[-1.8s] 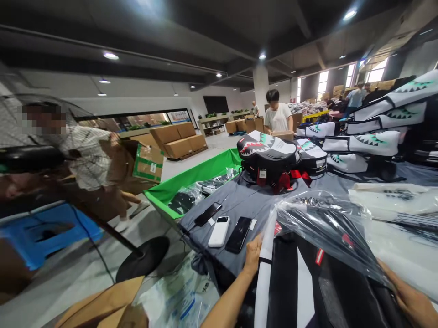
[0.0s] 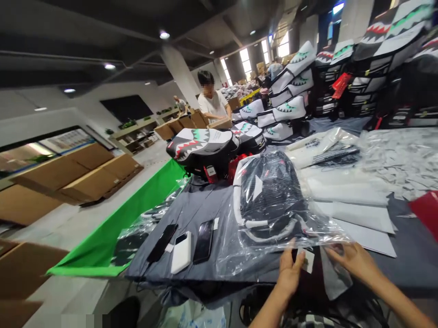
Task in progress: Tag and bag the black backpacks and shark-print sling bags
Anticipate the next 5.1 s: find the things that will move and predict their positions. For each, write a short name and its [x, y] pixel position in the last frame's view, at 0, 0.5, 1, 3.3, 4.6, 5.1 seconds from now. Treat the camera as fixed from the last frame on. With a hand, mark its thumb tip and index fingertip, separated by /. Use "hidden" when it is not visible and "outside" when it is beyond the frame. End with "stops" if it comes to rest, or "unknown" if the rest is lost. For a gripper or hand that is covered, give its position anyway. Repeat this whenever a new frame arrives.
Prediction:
black backpack with white trim: [270, 199] [285, 173] [267, 201] [271, 201] stops
clear plastic bag: [277, 211] [293, 178] [271, 211] [281, 208] [280, 212] [284, 220]

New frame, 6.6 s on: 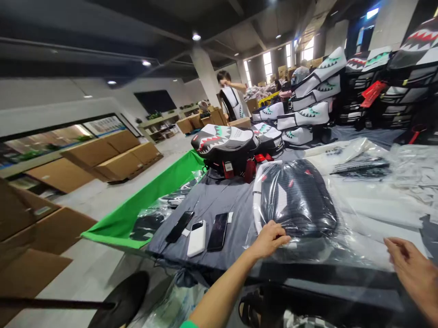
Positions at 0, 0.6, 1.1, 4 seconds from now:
clear plastic bag: [305, 214] [297, 214] [297, 215] [297, 206]
left hand: [291, 237]/[282, 246] [291, 236]/[278, 245] [290, 236]/[278, 245] [268, 234]/[269, 237]
right hand: [390, 245]/[392, 244] outside outside [294, 244]/[300, 250]

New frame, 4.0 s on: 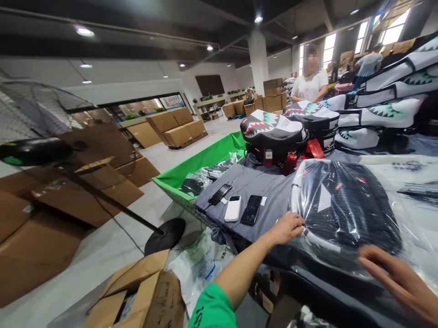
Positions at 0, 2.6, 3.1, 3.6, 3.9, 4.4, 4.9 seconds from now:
black and white shark-print backpack: [272, 129] [272, 129] [275, 128] [318, 199] [363, 227] [374, 223] [338, 217]
left hand: [303, 231]/[304, 234] [300, 212]/[295, 199] unknown
right hand: [341, 249]/[344, 259] [315, 169]/[313, 168] [302, 144]/[300, 145] [324, 259]/[322, 267] [377, 316]/[365, 311] [400, 291]/[392, 282] outside

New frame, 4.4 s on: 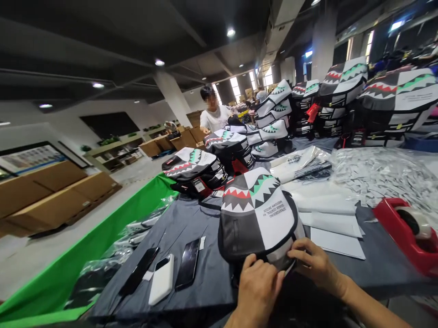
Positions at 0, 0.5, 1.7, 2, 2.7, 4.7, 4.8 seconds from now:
black and white shark-print backpack: [259, 219] [252, 222] [253, 221] [253, 221] [253, 221] [245, 211] [246, 208]
thin white wrapping sheet: [337, 243] [335, 238] [275, 300] [263, 306] [288, 314] [269, 269] [266, 252]
left hand: [278, 263]/[276, 277] [275, 279]/[276, 285] [249, 297]/[252, 303] [240, 276]/[239, 287] [271, 302]/[271, 298] [246, 286]/[238, 267] [249, 272]/[234, 257]
right hand: [294, 255]/[287, 253] [321, 218]/[325, 215] [280, 294]/[280, 293] [279, 292]/[257, 292] [298, 298]/[295, 287] [277, 259]/[277, 247] [274, 237]/[275, 235]

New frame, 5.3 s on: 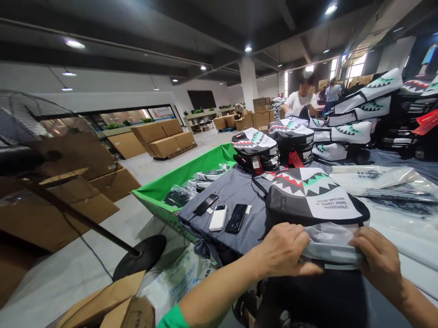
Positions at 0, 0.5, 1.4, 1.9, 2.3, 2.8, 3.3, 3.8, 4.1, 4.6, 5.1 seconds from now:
black and white shark-print backpack: [315, 202] [310, 206] [308, 210] [307, 214] [306, 215] [307, 218] [306, 219] [306, 217] [307, 217] [304, 214] [311, 211]
thin white wrapping sheet: [331, 244] [319, 256] [320, 270] [326, 281] [319, 282] [317, 285] [316, 285] [337, 281] [336, 277] [320, 277] [325, 273]
left hand: [316, 252]/[301, 244] [299, 261]/[292, 264] [302, 283]/[300, 285] [303, 290]/[298, 290] [300, 291]/[294, 281] [299, 291]/[298, 290] [286, 292]/[292, 288] [335, 278]/[330, 299] [336, 283]/[328, 296] [311, 280]/[305, 281] [329, 270]/[326, 274]
right hand: [351, 243]/[347, 247] [339, 257]/[332, 261] [340, 268]/[336, 281] [337, 260]/[342, 276] [338, 266]/[340, 273] [349, 285]/[339, 286] [347, 272]/[342, 276] [349, 271]/[340, 278] [346, 261]/[338, 269] [321, 274]/[318, 266] [332, 274]/[325, 271]

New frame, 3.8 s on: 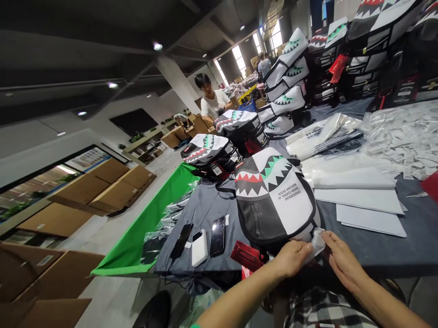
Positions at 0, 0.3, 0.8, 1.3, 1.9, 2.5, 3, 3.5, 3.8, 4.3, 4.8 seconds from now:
black and white shark-print backpack: [275, 200] [276, 200] [273, 198] [276, 194] [273, 192] [269, 187] [271, 187] [272, 186] [274, 188] stops
thin white wrapping sheet: [316, 244] [315, 241] [304, 248] [303, 246] [315, 225] [311, 215] stops
strip of clear tape: hidden hidden hidden hidden hidden outside outside [314, 234] [309, 232] [309, 232] hidden
left hand: [313, 244]/[316, 263] [316, 247]/[314, 261] [299, 254]/[296, 256] [305, 242]/[307, 244] [315, 236]/[311, 245] [304, 229]/[307, 230] [307, 229]/[310, 234] [326, 249]/[307, 239] [309, 225]/[309, 235] [308, 229]/[312, 235] [305, 234]/[310, 225]
right hand: [321, 231]/[319, 238] [317, 222]/[315, 231] [302, 248]/[297, 242] [308, 244]/[303, 244] [362, 236]/[353, 222] outside outside [316, 232]/[320, 240] [310, 231]/[313, 237] [309, 232]/[311, 236] [320, 231]/[314, 226]

